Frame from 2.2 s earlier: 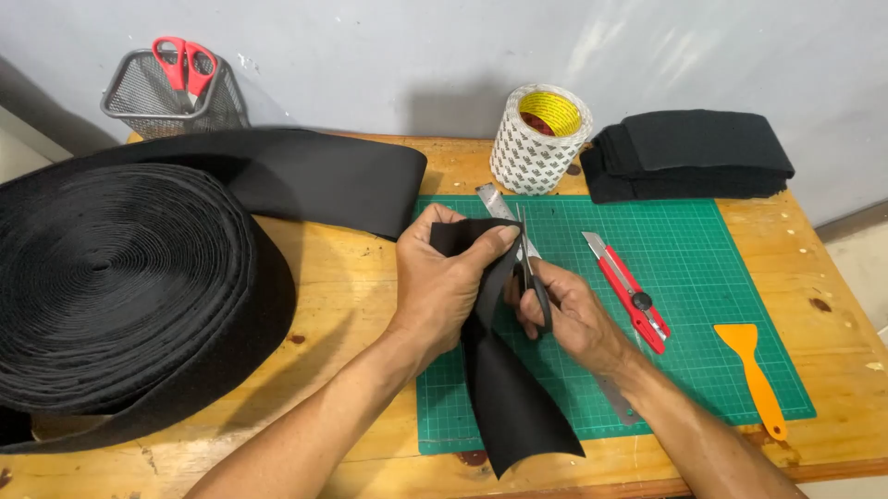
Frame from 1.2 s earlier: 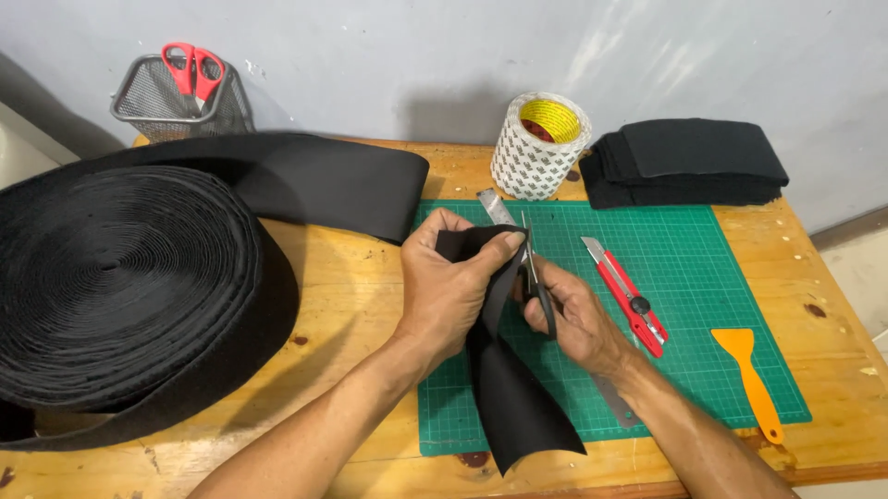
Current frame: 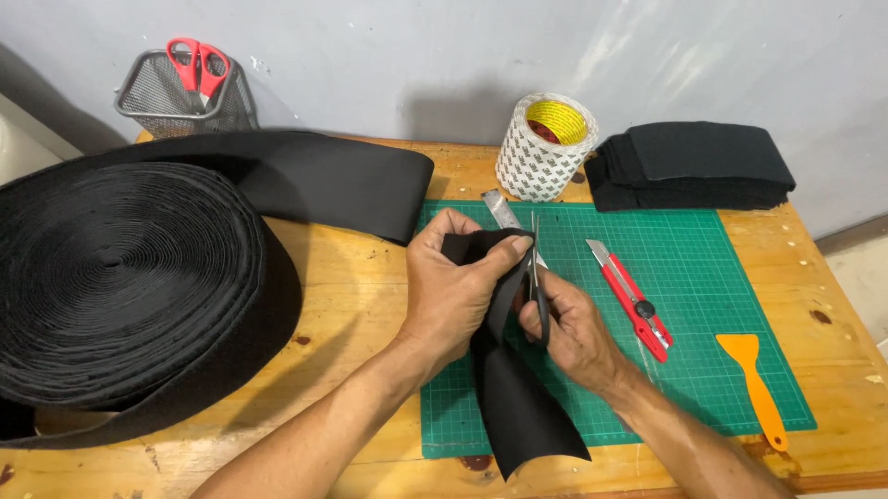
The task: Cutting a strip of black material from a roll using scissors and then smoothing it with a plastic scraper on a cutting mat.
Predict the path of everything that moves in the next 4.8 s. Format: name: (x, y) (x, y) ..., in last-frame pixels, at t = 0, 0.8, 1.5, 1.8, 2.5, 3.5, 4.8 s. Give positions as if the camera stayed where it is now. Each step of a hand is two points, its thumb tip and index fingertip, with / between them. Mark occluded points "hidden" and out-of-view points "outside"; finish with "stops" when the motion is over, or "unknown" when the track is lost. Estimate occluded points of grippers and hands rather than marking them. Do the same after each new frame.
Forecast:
short black fabric strip: (494, 360) (488, 359) (478, 358) (473, 357) (459, 354) stops
right hand: (515, 301)/(515, 320) (520, 306)/(518, 322) (523, 308)/(518, 325) (524, 310)/(520, 331) (521, 312)/(521, 337) (528, 313)/(519, 324) (522, 309)/(527, 333)

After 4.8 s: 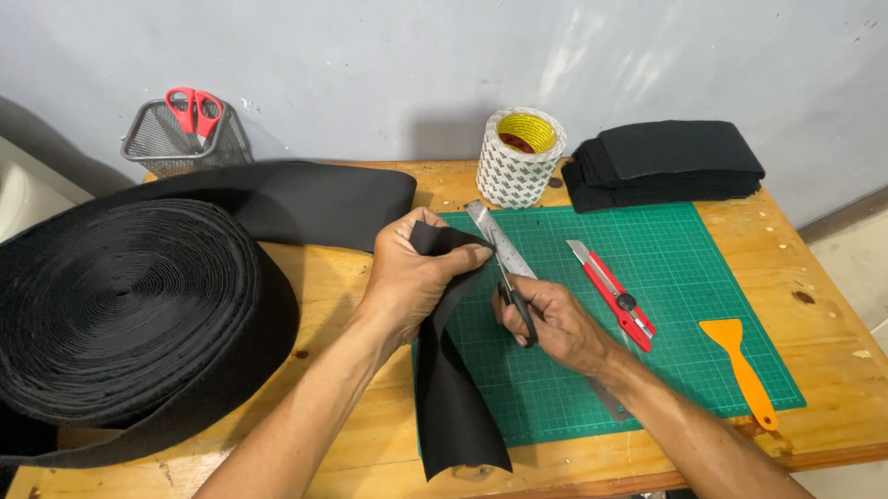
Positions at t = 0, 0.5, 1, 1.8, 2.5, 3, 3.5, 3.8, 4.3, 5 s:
short black fabric strip: (438, 349) (433, 349) (429, 348) (422, 349) (413, 350) (408, 351) stops
left hand: (486, 247)/(460, 244) (485, 248)/(458, 245) (483, 253)/(458, 246) (485, 257)/(462, 247) (476, 260)/(457, 249) stops
right hand: (495, 306)/(505, 329) (496, 306)/(503, 328) (494, 309)/(500, 332) (496, 314)/(499, 330) (503, 313)/(502, 330) (498, 322)/(507, 334) (489, 324)/(513, 336) (497, 322)/(513, 342) (489, 329)/(512, 343) (488, 330)/(513, 342)

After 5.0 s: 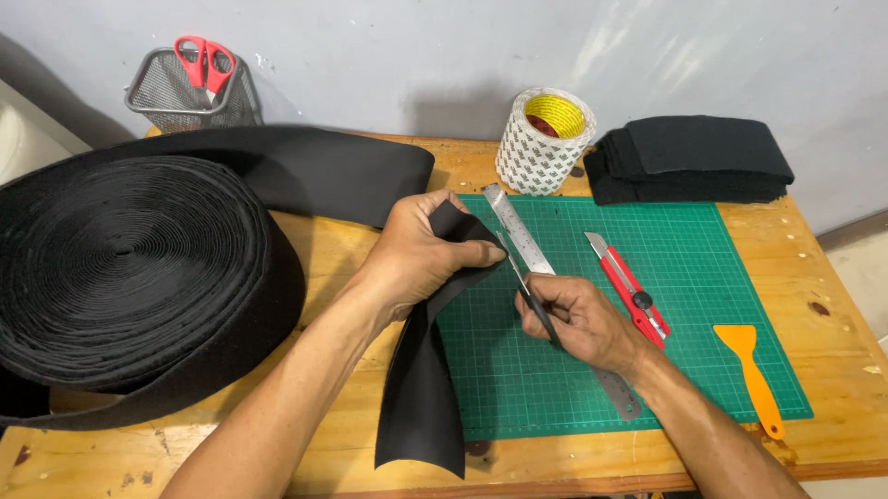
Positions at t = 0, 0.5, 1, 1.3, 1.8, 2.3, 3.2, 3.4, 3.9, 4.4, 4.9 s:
short black fabric strip: (419, 335) (416, 335) (447, 313) (470, 311) (494, 327) (501, 329) (486, 333) (484, 341) (484, 341) (486, 342) (500, 347)
black-handled scissors: (527, 288) (527, 289) (608, 242) (596, 235) (535, 266) (538, 265) (557, 251) (564, 229) (526, 254) (607, 221) (592, 215)
left hand: (497, 248)/(478, 234) (494, 249)/(477, 235) (490, 216)/(466, 210) (502, 206)/(476, 196) (522, 221)/(502, 213) (523, 221)/(505, 214) (516, 236)/(501, 233) (527, 270)/(452, 176) (501, 216)/(489, 192) (475, 264)/(447, 208) (501, 264)/(479, 222)
right hand: (507, 320)/(530, 334) (509, 321)/(532, 335) (618, 257)/(575, 288) (606, 247)/(575, 289) (522, 284)/(522, 306) (523, 281)/(526, 307) (533, 275)/(550, 278) (562, 269)/(598, 243) (526, 290)/(562, 260) (577, 236)/(592, 209) (566, 245)/(602, 219)

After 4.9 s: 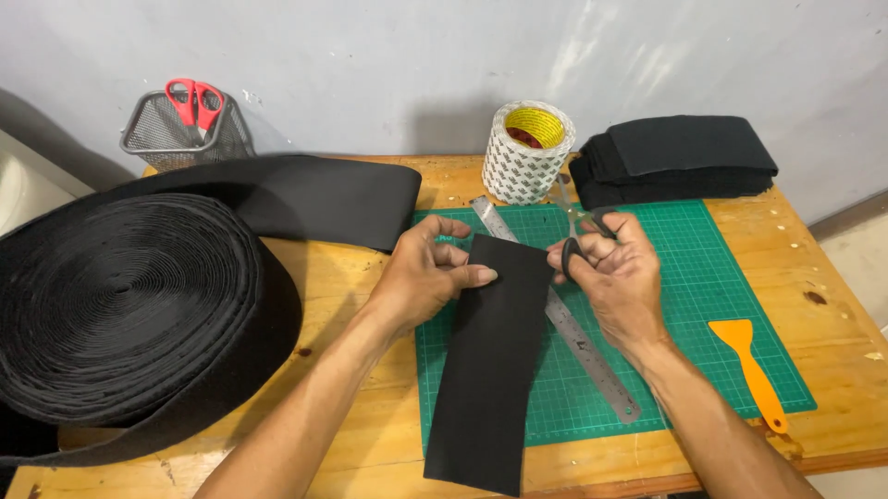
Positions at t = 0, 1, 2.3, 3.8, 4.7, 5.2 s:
short black fabric strip: (491, 358) (472, 357) (467, 243) (440, 237) (446, 238) (448, 238)
black-handled scissors: (574, 222) (553, 242) (572, 241) (522, 273) stops
left hand: (488, 276)/(465, 236) (489, 308)/(486, 257) (537, 273)/(502, 259) (502, 242)/(474, 229) (510, 243)/(479, 235) (514, 244)/(484, 238)
right hand: (551, 253)/(584, 224) (536, 276)/(560, 248) (542, 265)/(564, 245) (511, 296)/(511, 318) (517, 296)/(506, 317) (519, 297)/(503, 316)

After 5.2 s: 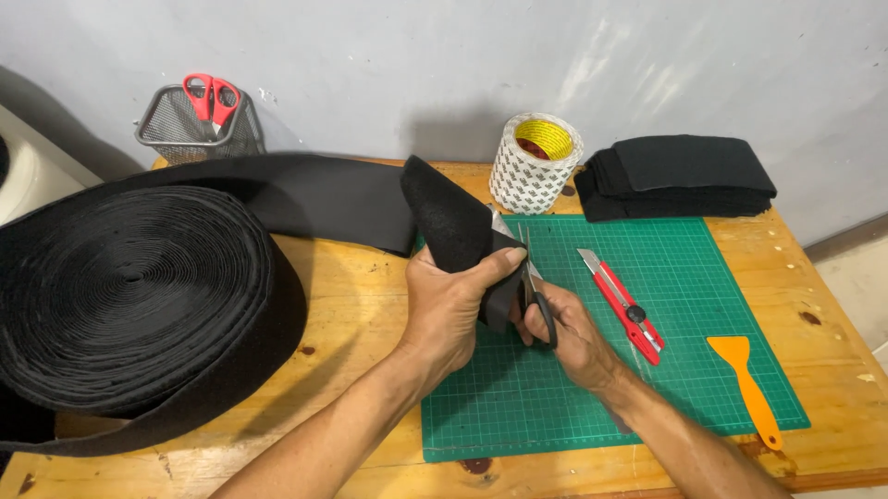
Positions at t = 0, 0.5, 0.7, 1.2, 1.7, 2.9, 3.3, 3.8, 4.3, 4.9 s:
right hand: (527, 304)/(509, 323) (527, 302)/(507, 319) (524, 308)/(507, 325) (517, 309)/(505, 326) (512, 308)/(510, 330) (507, 310)/(513, 332) (490, 300)/(500, 321) (502, 313)/(513, 335) (501, 316)/(508, 343) (512, 315)/(516, 343)

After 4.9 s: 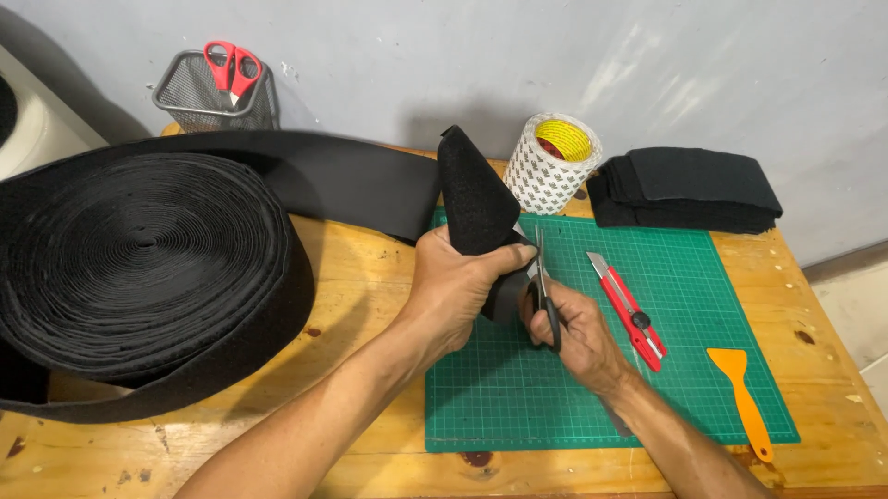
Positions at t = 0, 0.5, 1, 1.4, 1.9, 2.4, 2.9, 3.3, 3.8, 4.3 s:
black-handled scissors: (542, 287) (543, 290) (541, 293) (540, 296) (537, 296) (535, 298) (535, 300) (536, 302) (533, 301) (617, 267)
left hand: (531, 247)/(510, 241) (532, 253)/(511, 246) (530, 256)/(512, 244) (522, 259)/(506, 247) (516, 261)/(504, 250) (516, 266)/(505, 254) (513, 267)/(502, 257) (513, 269)/(502, 257) (513, 269)/(502, 254) (527, 235)/(509, 228)
right hand: (530, 312)/(529, 341) (531, 317)/(533, 345) (531, 320)/(527, 340) (529, 321)/(525, 339) (526, 324)/(525, 346) (525, 329)/(525, 344) (523, 332)/(527, 346) (531, 329)/(525, 343) (522, 329)/(528, 347) (589, 289)/(561, 273)

